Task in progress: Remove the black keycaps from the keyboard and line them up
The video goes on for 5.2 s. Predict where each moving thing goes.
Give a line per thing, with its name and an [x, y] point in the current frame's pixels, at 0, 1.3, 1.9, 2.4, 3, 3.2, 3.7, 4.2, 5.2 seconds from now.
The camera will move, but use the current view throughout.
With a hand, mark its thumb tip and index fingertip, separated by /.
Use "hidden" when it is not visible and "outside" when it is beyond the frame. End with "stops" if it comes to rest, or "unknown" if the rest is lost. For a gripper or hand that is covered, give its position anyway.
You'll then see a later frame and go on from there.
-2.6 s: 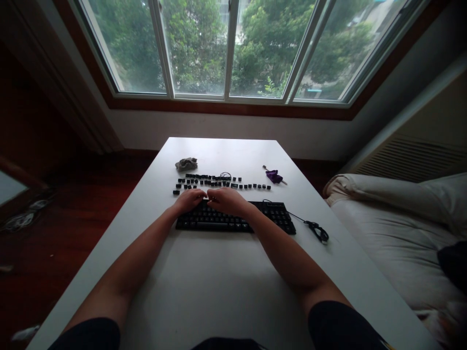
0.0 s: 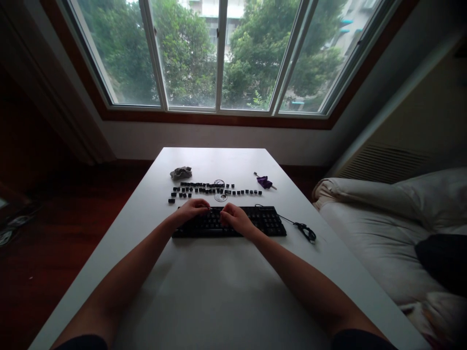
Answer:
keycap puller: [221, 214] [221, 222] [214, 220] [215, 220] [215, 221] [214, 221] [215, 221] [222, 215] [208, 201]
black keycap: hidden [209, 213] [196, 193] [178, 184] [198, 192] [197, 192] [198, 193] [197, 194] [194, 196]
left hand: [209, 210]/[210, 208] [209, 210]/[212, 209] [196, 195]/[197, 195] [182, 184]/[178, 180] [196, 197]/[202, 191] [196, 197]/[202, 191] [197, 197]/[203, 194] [198, 198]/[201, 194] [200, 208]/[204, 207]
right hand: [221, 212]/[224, 215] [224, 222]/[224, 225] [224, 224]/[224, 225] [224, 224]/[223, 225] [225, 224]/[224, 225] [225, 224]/[224, 225] [225, 225]/[225, 225] [228, 218]/[229, 219] [207, 201]/[209, 200]

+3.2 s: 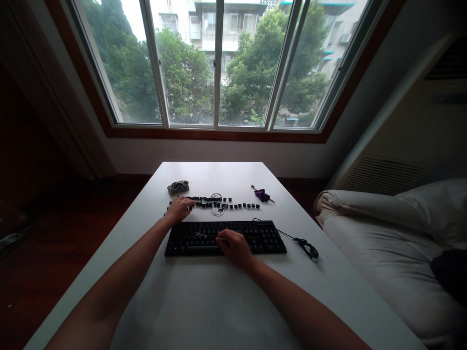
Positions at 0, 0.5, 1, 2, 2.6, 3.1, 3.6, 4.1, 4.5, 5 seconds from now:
keycap puller: [208, 236] [208, 236] [215, 230] [202, 215] [198, 211] [199, 218] [201, 227] [205, 225] [208, 223] [211, 222]
left hand: [191, 211]/[197, 205] [192, 211]/[198, 208] [192, 212]/[196, 208] [195, 223]/[199, 222] stops
right hand: [219, 240]/[218, 241] [219, 240]/[219, 240] [222, 233]/[224, 234] [201, 215]/[203, 214] [195, 212]/[197, 209] [195, 226]/[195, 224] [202, 229]/[204, 230] [204, 228]/[205, 228] [202, 225]/[201, 225] [213, 222]/[214, 221]

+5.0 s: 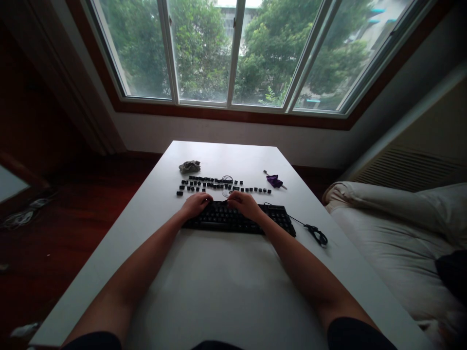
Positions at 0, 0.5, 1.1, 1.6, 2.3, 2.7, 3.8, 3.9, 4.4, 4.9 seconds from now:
black keycap: hidden [219, 206] hidden hidden [217, 202] [213, 201] [213, 194] [213, 196] [212, 194] [211, 191]
left hand: [209, 202]/[213, 202] [213, 208]/[218, 202] [214, 203]/[214, 200] [214, 203]/[215, 201] [215, 204]/[217, 203] [212, 200]/[215, 203] [212, 201]/[215, 196] [211, 202]/[216, 197] [211, 196]/[214, 193] [211, 194]/[212, 190]

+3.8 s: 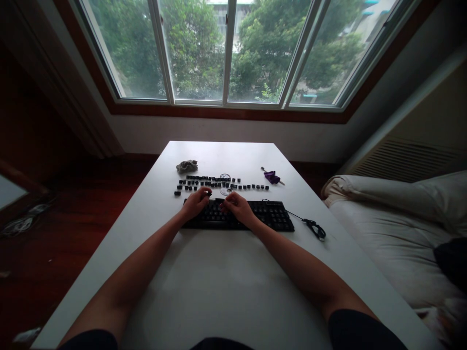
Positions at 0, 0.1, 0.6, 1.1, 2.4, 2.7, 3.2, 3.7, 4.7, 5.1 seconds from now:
keycap puller: [225, 201] [225, 201] [224, 201] [223, 203] [225, 202] [225, 202] [225, 198] [229, 190] [222, 197] [220, 199]
left hand: [208, 199]/[211, 194] [207, 200]/[212, 195] [207, 194]/[209, 191] [207, 192]/[208, 188] [206, 189]/[207, 186] [206, 190]/[207, 187] [206, 189]/[207, 187] [209, 200]/[211, 200] stops
right hand: [224, 203]/[227, 202] [224, 202]/[227, 202] [224, 202]/[227, 202] [223, 204]/[226, 204] [223, 205]/[226, 205] [224, 205]/[226, 205] [227, 201]/[224, 197] [229, 190]/[229, 191] [210, 202]/[210, 202] [219, 201]/[221, 203]

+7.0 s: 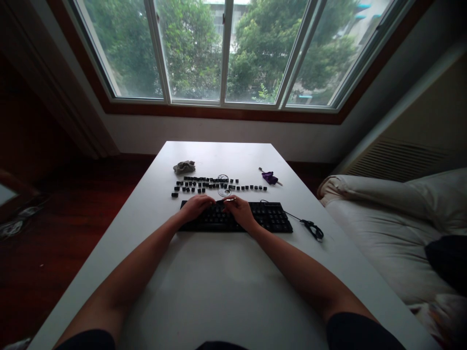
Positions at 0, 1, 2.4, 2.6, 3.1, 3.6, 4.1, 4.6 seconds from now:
black keycap: [214, 202] [206, 194] [209, 189] stops
left hand: [211, 203]/[216, 204] [206, 194]/[208, 193] [209, 192]/[210, 189] [209, 193]/[210, 191] [213, 201]/[215, 201] stops

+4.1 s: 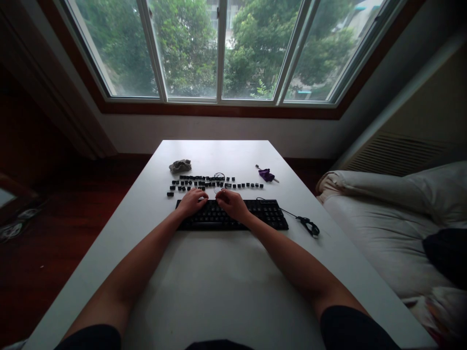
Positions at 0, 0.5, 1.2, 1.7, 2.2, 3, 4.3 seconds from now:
black keycap: hidden [217, 207] [213, 202] [212, 200] [212, 200] [211, 198] [204, 189]
left hand: [207, 199]/[209, 200] [207, 199]/[208, 200] [210, 205]/[213, 200] [210, 203]/[214, 201] [211, 202]/[214, 202] [209, 201]/[213, 200] [205, 193]/[208, 189]

